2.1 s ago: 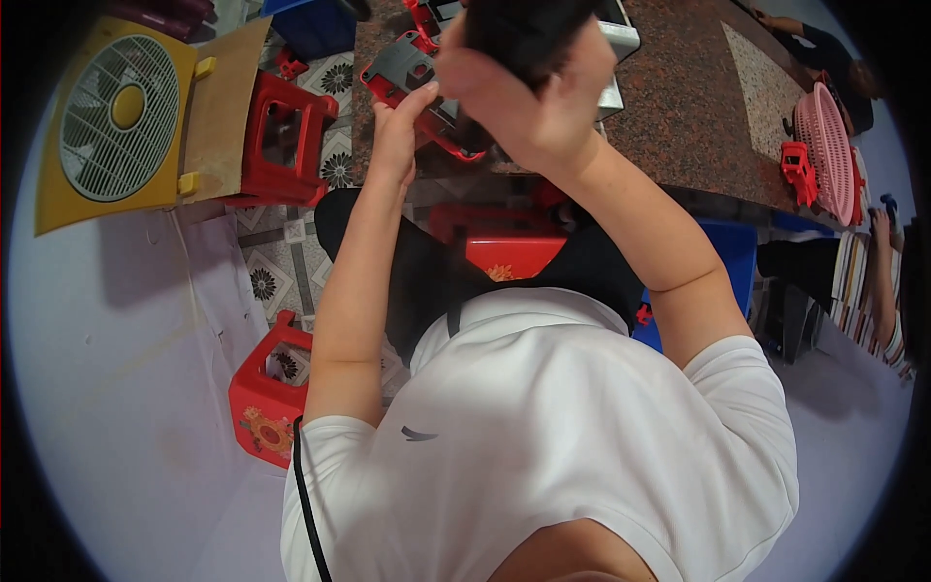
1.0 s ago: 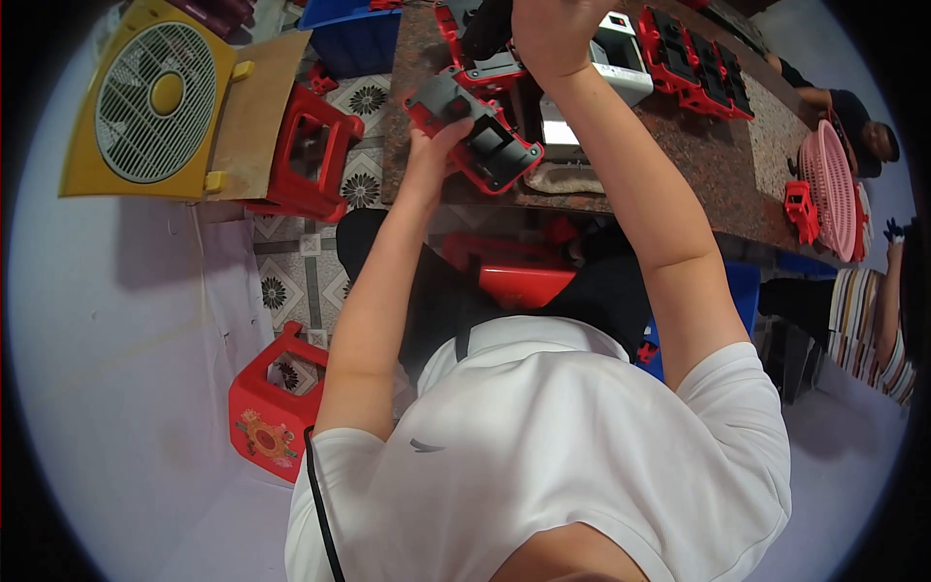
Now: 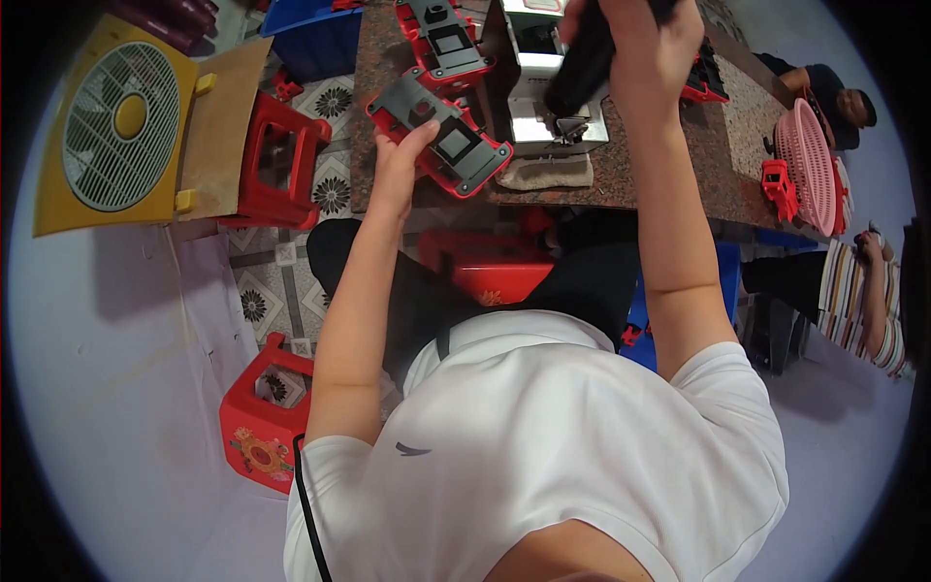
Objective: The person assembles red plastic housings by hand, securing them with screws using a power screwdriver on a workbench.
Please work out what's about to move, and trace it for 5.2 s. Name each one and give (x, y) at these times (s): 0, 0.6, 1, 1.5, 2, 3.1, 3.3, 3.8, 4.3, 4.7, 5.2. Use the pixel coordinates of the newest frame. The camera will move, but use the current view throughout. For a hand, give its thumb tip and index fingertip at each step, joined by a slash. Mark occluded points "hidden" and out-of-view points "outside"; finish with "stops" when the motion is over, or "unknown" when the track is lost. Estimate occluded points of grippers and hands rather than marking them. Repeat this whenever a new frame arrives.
black power screwdriver: (585, 61) (671, 85) (595, 76) (364, 53) (322, 76) (666, 199) (629, 156) (639, 179) (647, 197) (739, 80) (710, 91)
red and black plastic housing: (439, 134) (438, 136) (437, 136) (447, 134) (446, 142) (437, 135) (428, 180) (704, 306) hidden hidden hidden
red and black plastic housing: (444, 39) (444, 39) (444, 39) (444, 39) (444, 39) (444, 39) (476, 104) hidden hidden hidden hidden
row of three red and black housings: (704, 73) (704, 73) (704, 73) (704, 73) (704, 73) (704, 73) (704, 73) (704, 73) (704, 73) (692, 67) (674, 78)
left hand: (431, 125)/(414, 108) (431, 126)/(411, 112) (430, 125)/(425, 110) (437, 123)/(411, 111) (442, 123)/(416, 113) (431, 131)/(436, 83) (409, 180)/(407, 125) (719, 311)/(708, 273) (717, 359)/(723, 335) (646, 98)/(640, 61) (631, 92)/(638, 63)
right hand: outside (642, 71)/(652, 42) outside/(600, 0) outside (280, 7)/outside (647, 185)/(659, 170) (607, 170)/(622, 144) (575, 192)/(582, 166) (635, 207)/(635, 189) (726, 80)/(731, 79) (705, 90)/(710, 86)

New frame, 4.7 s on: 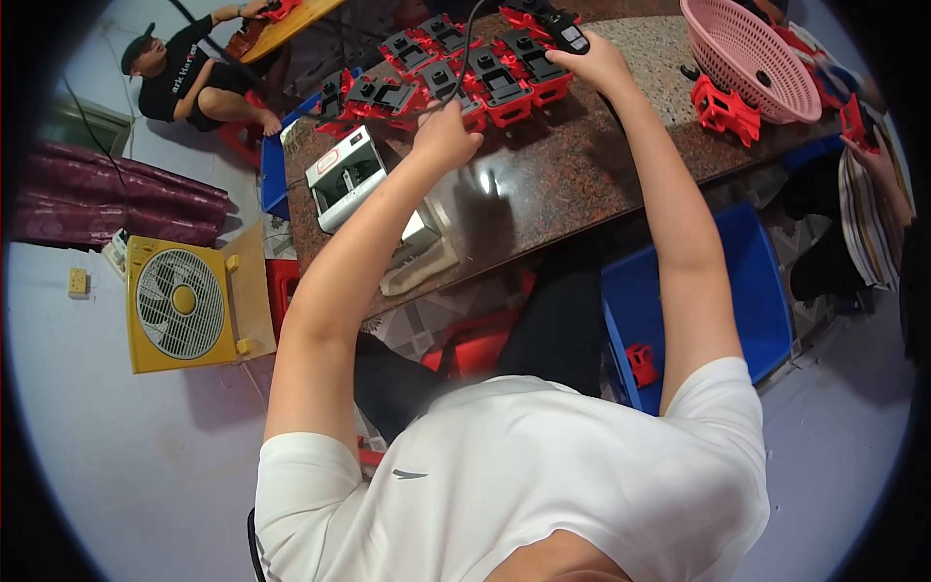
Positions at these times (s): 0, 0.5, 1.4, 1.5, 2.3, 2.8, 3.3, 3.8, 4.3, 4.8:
black power screwdriver: (570, 39) (569, 73) (544, 40) (487, 47) (433, 39) (520, 63) (504, 82) (602, 8) (533, 6) (544, 56)
red and black plastic housing: (335, 96) (335, 96) (337, 101) (339, 101) (317, 232) (323, 254) stops
red and black plastic housing: (383, 97) (383, 97) (383, 97) (383, 97) (383, 97) (386, 106) (297, 200) (287, 204) stops
row of three red and black housings: (498, 80) (506, 98) (523, 169) stops
red and black plastic housing: (409, 54) (409, 54) (409, 54) (409, 54) (409, 54) (409, 54) (409, 54) (409, 54) (425, 51) (430, 94)
red and black plastic housing: (445, 36) (445, 36) (445, 36) (445, 36) (445, 36) (445, 36) (445, 36) (445, 36) (445, 36) (466, 70)
red and black plastic housing: (529, 15) (529, 15) (529, 15) (529, 15) (529, 15) (529, 15) (529, 15) (529, 15) (515, 19) (504, 49)
left hand: (482, 142)/(463, 113) (483, 142)/(473, 111) (329, 123)/(321, 114) (337, 130)/(326, 106) (335, 272)/(318, 250) (392, 103)/(371, 85) (298, 197)/(284, 176) (403, 88)/(383, 62) (430, 58)/(402, 44) (436, 106)/(399, 79)
right hand: (549, 55)/(570, 44) (560, 78)/(569, 67) (498, 51)/(528, 35) (452, 63)/(479, 44) outside (494, 42)/(499, 27) (480, 30)/(482, 31) (564, 0)/outside (525, 19)/(536, 8) (514, 64)/(524, 56)

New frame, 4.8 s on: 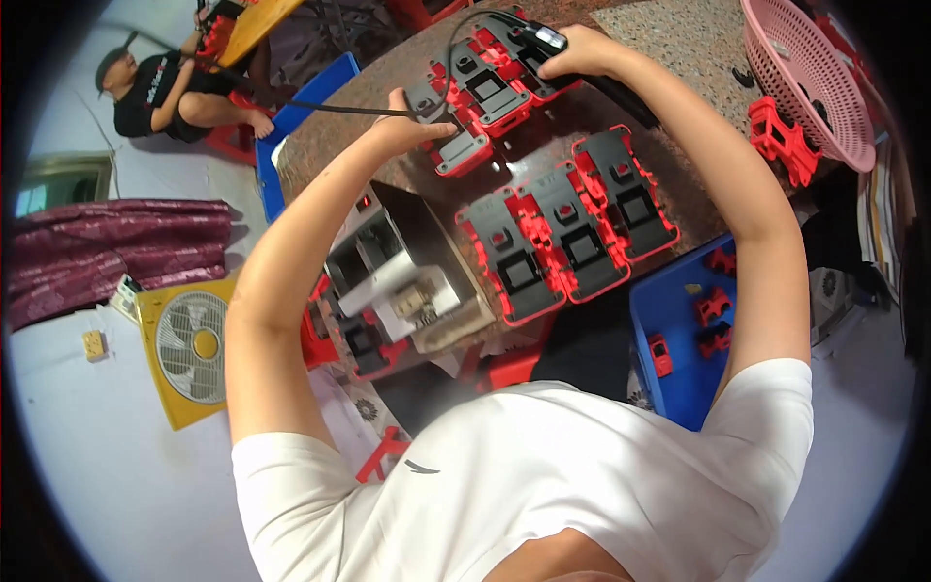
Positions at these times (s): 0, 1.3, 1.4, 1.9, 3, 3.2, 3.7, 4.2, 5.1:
black power screwdriver: (582, 61) (484, 354) (485, 354) (420, 361) (332, 386) (320, 405) (326, 398) (322, 388) (360, 356)
red and black plastic housing: (364, 338) (364, 338) (364, 338) (351, 351) (348, 369) (348, 367) (337, 378) (348, 365) (342, 370)
red and black plastic housing: (448, 124) (429, 179) stops
red and black plastic housing: (490, 87) (481, 143) stops
red and black plastic housing: (534, 55) (539, 102) stops
left hand: (454, 125)/(403, 88) (357, 270)/(315, 246) (346, 258)/(303, 246) (364, 317)/(352, 310) (404, 359)/(373, 339) (412, 355)/(377, 338) (373, 352)/(328, 325) (370, 321)/(343, 298) (359, 327)/(341, 310)
right hand: (547, 73)/(555, 58) (456, 340)/(460, 286) (458, 341)/(462, 286) (380, 353)/(382, 305) (292, 392)/(290, 323) (290, 420)/(286, 340) (313, 416)/(297, 346) (306, 396)/(294, 344) (336, 357)/(327, 310)

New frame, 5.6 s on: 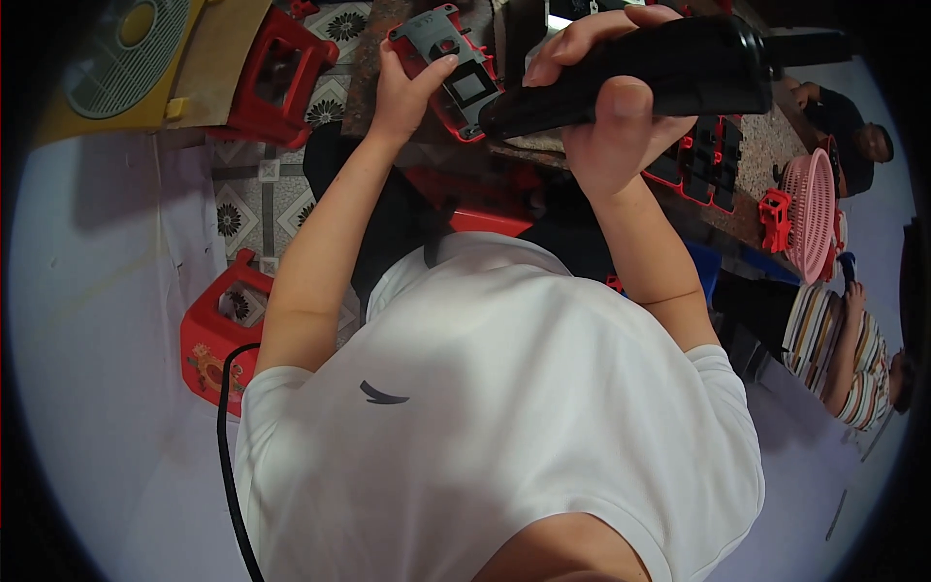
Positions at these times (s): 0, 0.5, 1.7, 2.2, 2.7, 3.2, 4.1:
black power screwdriver: (633, 80) (559, 40) outside outside outside (684, 62) (688, 93)
right hand: (624, 66)/outside (475, 82)/(489, 13) unknown

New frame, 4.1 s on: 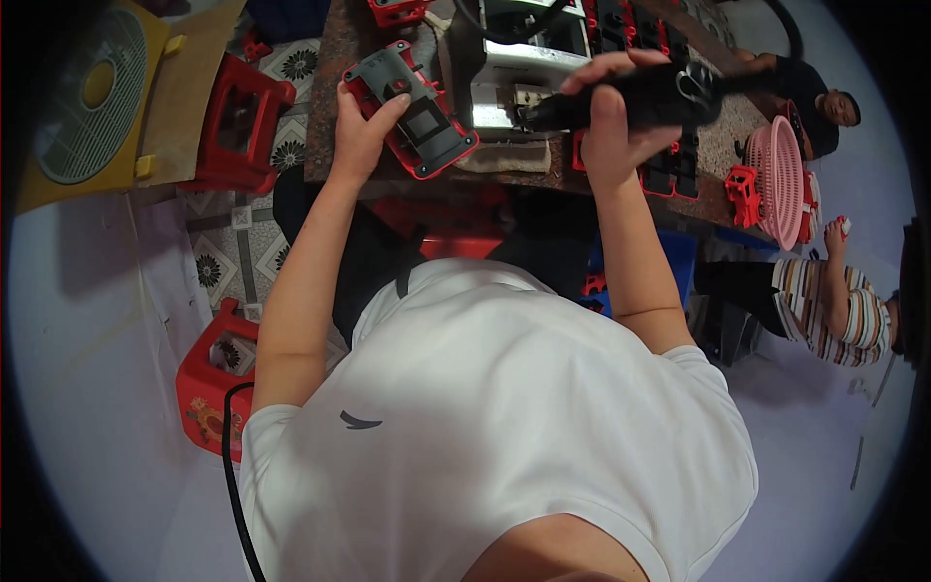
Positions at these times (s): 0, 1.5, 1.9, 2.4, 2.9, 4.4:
black power screwdriver: (633, 99) (254, 20) (237, 36) (261, 21) outside (607, 1)
left hand: (405, 96)/(376, 72) (418, 97)/(377, 65) (421, 98)/(378, 70) (419, 96)/(379, 69) (416, 95)/(376, 69) (395, 61)/(366, 44)
right hand: (583, 74)/(626, 42) (198, 60)/outside (182, 81)/outside (218, 36)/outside (236, 4)/outside outside

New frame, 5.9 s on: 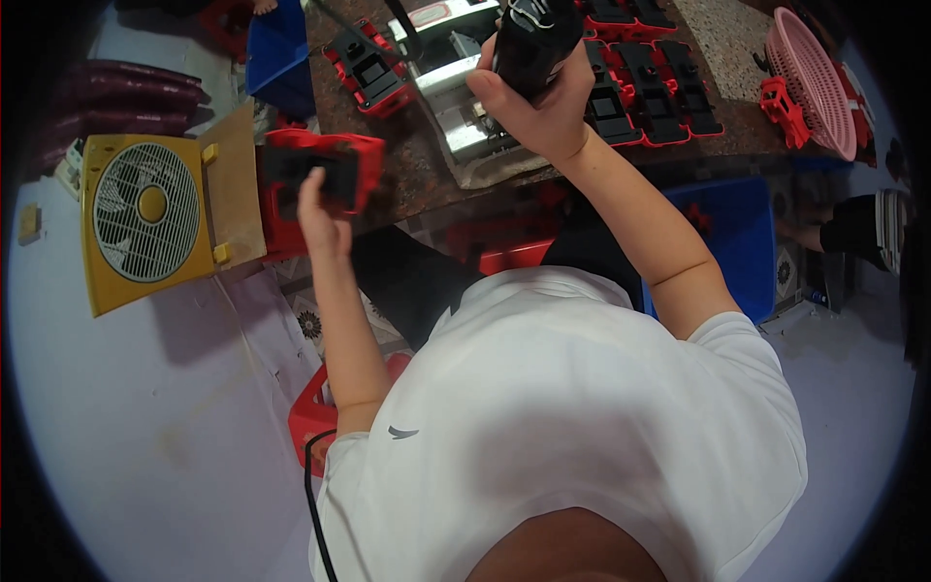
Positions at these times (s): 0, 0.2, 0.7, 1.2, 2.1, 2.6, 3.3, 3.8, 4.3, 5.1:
black power screwdriver: (531, 44) (524, 55) (441, 70) (406, 81) (532, 66) (412, 102) (337, 136) (505, 60) (371, 57) (280, 101)
red and black plastic housing: (323, 172) (384, 159) (389, 156) (392, 154) (393, 154) (389, 153) (381, 149) (395, 153) (396, 151) (403, 152)
left hand: (315, 165)/(318, 148) (384, 159)/(377, 156) (375, 149)/(349, 135) (380, 147)/(350, 136) (380, 146)/(350, 138) (380, 143)/(350, 136) (385, 144)/(350, 136) (382, 145)/(351, 136) (384, 145)/(353, 135) (394, 146)/(359, 135)
right hand: (461, 83)/(500, 30) (488, 85)/(516, 32) (391, 73)/(419, 48) (354, 96)/(383, 63) (494, 74)/(503, 18) (366, 127)/(377, 62) (323, 206)/(310, 170) (463, 76)/(478, 17) outside (235, 52)/(260, 27)

